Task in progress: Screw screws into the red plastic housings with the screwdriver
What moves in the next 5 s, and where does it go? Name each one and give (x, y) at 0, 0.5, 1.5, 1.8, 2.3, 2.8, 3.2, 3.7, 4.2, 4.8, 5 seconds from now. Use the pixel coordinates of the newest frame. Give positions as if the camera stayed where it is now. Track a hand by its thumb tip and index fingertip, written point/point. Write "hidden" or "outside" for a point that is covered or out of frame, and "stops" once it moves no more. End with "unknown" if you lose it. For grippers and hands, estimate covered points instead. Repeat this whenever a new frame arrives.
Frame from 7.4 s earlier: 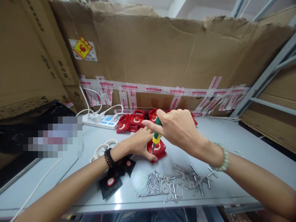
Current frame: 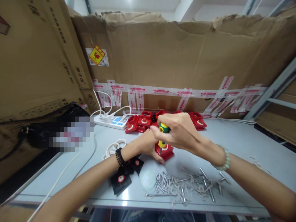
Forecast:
green and yellow screwdriver: (163, 134) (164, 135) (201, 123) (208, 132) (200, 133) (203, 133) (213, 137) (206, 140) (200, 149) (218, 128) (222, 129)
red plastic housing: (164, 152) (165, 151) (165, 148) (164, 147) (158, 148) (154, 136) (157, 139) stops
small metal hammer with white string: hidden hidden hidden hidden hidden hidden hidden hidden hidden (201, 146) (210, 148)
left hand: (164, 163)/(169, 138) (164, 164)/(171, 136) (166, 163)/(172, 132) (160, 154)/(167, 133) (150, 155)/(156, 135) (155, 138)/(152, 120) (158, 143)/(158, 123) stops
right hand: (153, 128)/(161, 129) (161, 139)/(155, 130) (205, 103)/(214, 113) (211, 116)/(216, 122) (203, 118)/(206, 123) (204, 116)/(206, 124) (208, 119)/(213, 127) (194, 148)/(198, 147) (201, 157)/(205, 157) (204, 126)/(206, 129) (205, 128)/(206, 131)

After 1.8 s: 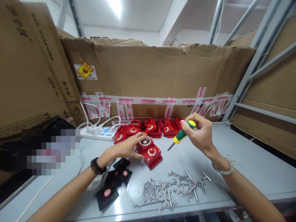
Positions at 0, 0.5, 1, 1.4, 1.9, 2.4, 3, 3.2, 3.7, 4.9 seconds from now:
green and yellow screwdriver: (180, 135) (178, 136) (182, 137) (189, 139) (182, 142) (180, 151) (190, 131) (193, 131) (197, 137) (175, 143)
red plastic housing: (149, 153) (145, 155) (139, 143) (143, 146) stops
small metal hammer with white string: hidden hidden hidden hidden hidden hidden (178, 148) (185, 149) (178, 151) (196, 145)
left hand: (145, 160)/(152, 139) (137, 163)/(143, 142) (140, 146)/(138, 129) (143, 149)/(143, 131) (144, 149)/(144, 131) (143, 149)/(143, 130) (143, 149)/(143, 130) stops
right hand: (182, 122)/(186, 126) (179, 123)/(182, 127) (181, 121)/(184, 128) (184, 124)/(189, 130) (173, 150)/(177, 149) (181, 158)/(184, 157) (180, 130)/(183, 132) (181, 132)/(182, 134) (181, 132)/(184, 134) (172, 144)/(171, 145)

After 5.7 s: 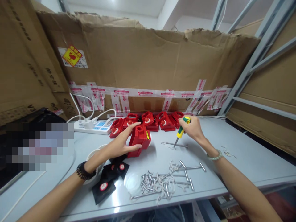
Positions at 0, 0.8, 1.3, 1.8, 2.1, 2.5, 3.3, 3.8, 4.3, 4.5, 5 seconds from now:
green and yellow screwdriver: (181, 130) (186, 125) (179, 126) (175, 126) (181, 126) (178, 137) (176, 139) (182, 130) (176, 129) (177, 128) (179, 126)
red plastic housing: (139, 141) (141, 142) (143, 145) (147, 144) (145, 143) (141, 142) (141, 143) (142, 145) (142, 144) (145, 145) (152, 150)
left hand: (140, 145)/(140, 123) (141, 148)/(141, 123) (145, 158)/(149, 130) (149, 158)/(150, 131) (147, 155)/(149, 130) (144, 152)/(146, 129) (144, 154)/(146, 131) (144, 156)/(149, 133) (145, 155)/(149, 133) (149, 157)/(151, 132) (155, 153)/(157, 129)
right hand: (180, 119)/(183, 125) (192, 111)/(189, 118) (187, 113)/(186, 118) (184, 115)/(182, 120) (188, 114)/(187, 120) (176, 127)/(178, 133) (173, 129)/(175, 133) (185, 118)/(185, 122) (180, 120)/(182, 124) (181, 119)/(182, 122) (185, 119)/(187, 122)

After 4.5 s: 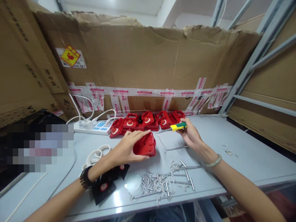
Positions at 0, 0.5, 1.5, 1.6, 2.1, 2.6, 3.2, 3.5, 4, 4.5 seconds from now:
green and yellow screwdriver: (177, 127) (179, 125) (172, 125) (171, 125) (188, 133) (177, 140) (177, 140) (195, 131) (183, 126) (178, 125)
red plastic housing: (144, 145) (152, 150) (147, 153) (148, 153) (137, 142) (136, 143) (138, 144) (141, 144) (145, 147) (148, 150)
left hand: (149, 157)/(151, 132) (155, 153)/(156, 129) (149, 159)/(159, 132) (148, 159)/(159, 132) (141, 149)/(144, 125) (139, 150)/(142, 125) (141, 152)/(144, 127) (143, 156)/(148, 132) (144, 162)/(151, 138) (146, 163)/(159, 141)
right hand: (181, 119)/(182, 121) (185, 118)/(187, 121) (180, 117)/(181, 122) (180, 116)/(181, 121) (188, 118)/(188, 124) (178, 127)/(180, 134) (179, 126)/(180, 133) (205, 116)/(201, 123) (190, 115)/(189, 121) (187, 115)/(185, 121)

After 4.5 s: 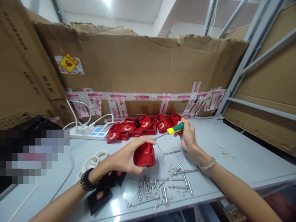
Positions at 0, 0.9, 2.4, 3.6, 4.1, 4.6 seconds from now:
green and yellow screwdriver: (174, 129) (168, 136) (165, 138) stops
red plastic housing: (144, 155) (146, 150) (145, 146) (146, 149) stops
small metal hammer with white string: (175, 152) (171, 154) (172, 156) (167, 154) stops
left hand: (143, 168)/(155, 145) (149, 158)/(157, 133) (144, 156)/(152, 128) (146, 160)/(152, 133) stops
right hand: (182, 118)/(181, 124) (156, 139)/(155, 137) (153, 139)/(151, 139) (152, 146)/(154, 142) (150, 146)/(154, 144) (154, 144)/(153, 144)

